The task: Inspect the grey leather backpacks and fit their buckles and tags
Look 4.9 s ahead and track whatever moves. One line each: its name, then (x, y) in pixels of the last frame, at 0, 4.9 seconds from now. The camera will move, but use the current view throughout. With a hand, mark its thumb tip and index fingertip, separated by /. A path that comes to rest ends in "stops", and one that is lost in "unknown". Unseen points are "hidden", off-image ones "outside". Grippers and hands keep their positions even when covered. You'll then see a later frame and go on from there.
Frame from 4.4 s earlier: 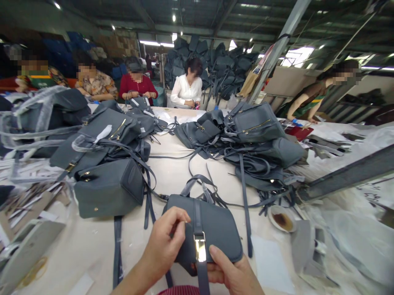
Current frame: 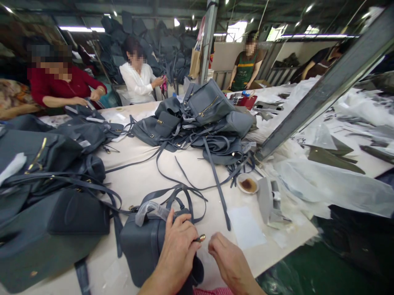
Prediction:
grey leather backpack with gold buckle: (157, 250) (135, 261)
left hand: (194, 242)/(199, 250) (137, 217)/(144, 224)

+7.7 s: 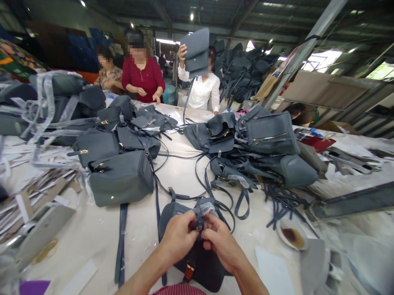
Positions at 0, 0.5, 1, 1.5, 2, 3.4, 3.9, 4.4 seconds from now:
grey leather backpack with gold buckle: (194, 248) (194, 248) (195, 249) (197, 248) (194, 244) (209, 229) (212, 226) (215, 223)
grey leather tag with gold emblem: (199, 225) (197, 228) (198, 227) (204, 230) (215, 235) (198, 218) stops
left hand: (194, 235)/(195, 233) (197, 233)/(192, 228) (202, 235)/(198, 229) (198, 237)/(208, 236) (209, 227)/(213, 235) (210, 207)/(205, 206) unknown
right hand: (202, 236)/(197, 219) (202, 233)/(199, 221) (199, 239)/(200, 218) (202, 244)/(204, 220) (211, 248)/(218, 225) (241, 254)/(236, 256) (284, 235)/(287, 234) (278, 275)/(274, 269)

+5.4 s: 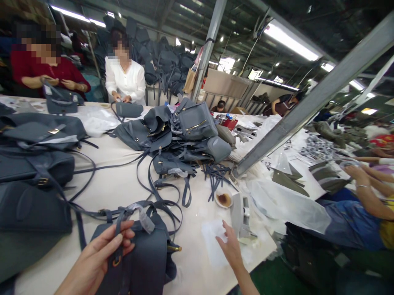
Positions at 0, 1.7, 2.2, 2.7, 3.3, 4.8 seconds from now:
grey leather backpack with gold buckle: (132, 258) (98, 294) outside outside outside outside
grey leather tag with gold emblem: (116, 258) outside outside outside outside outside
translucent white wrapping sheet: (215, 242) outside outside outside outside outside
left hand: (127, 233)/(131, 223) (112, 252)/(113, 245) (101, 258)/(101, 249) (116, 270)/(111, 272) (81, 293)/(113, 294) (120, 288)/(122, 280)
right hand: (220, 237)/(222, 221) (152, 284)/(150, 264) (129, 267)/(135, 247) (114, 291)/(131, 247) (118, 289)/(135, 248) (131, 291)/(130, 284)

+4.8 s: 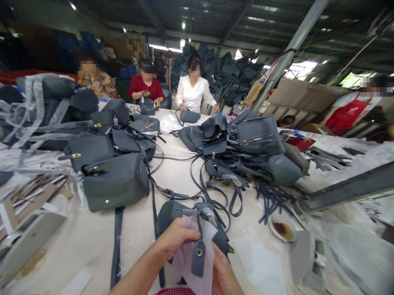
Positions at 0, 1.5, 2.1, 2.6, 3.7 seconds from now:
translucent white wrapping sheet: (194, 258) (189, 262) (205, 251) (207, 253) (198, 256)
left hand: (202, 237)/(201, 235) (193, 237)/(196, 241) (203, 224)/(197, 230) (205, 229)/(197, 236) (191, 221)/(193, 229)
right hand: (207, 245)/(201, 243) (197, 231)/(201, 239) (205, 255)/(210, 261) unknown

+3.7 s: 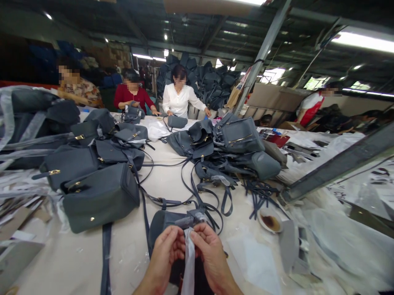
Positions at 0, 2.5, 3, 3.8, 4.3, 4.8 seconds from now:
grey leather tag with gold emblem: (189, 266) hidden (184, 240) (181, 246) (178, 251) (176, 246)
translucent white wrapping sheet: (189, 262) hidden (184, 236) (181, 232) (179, 246) (179, 236)

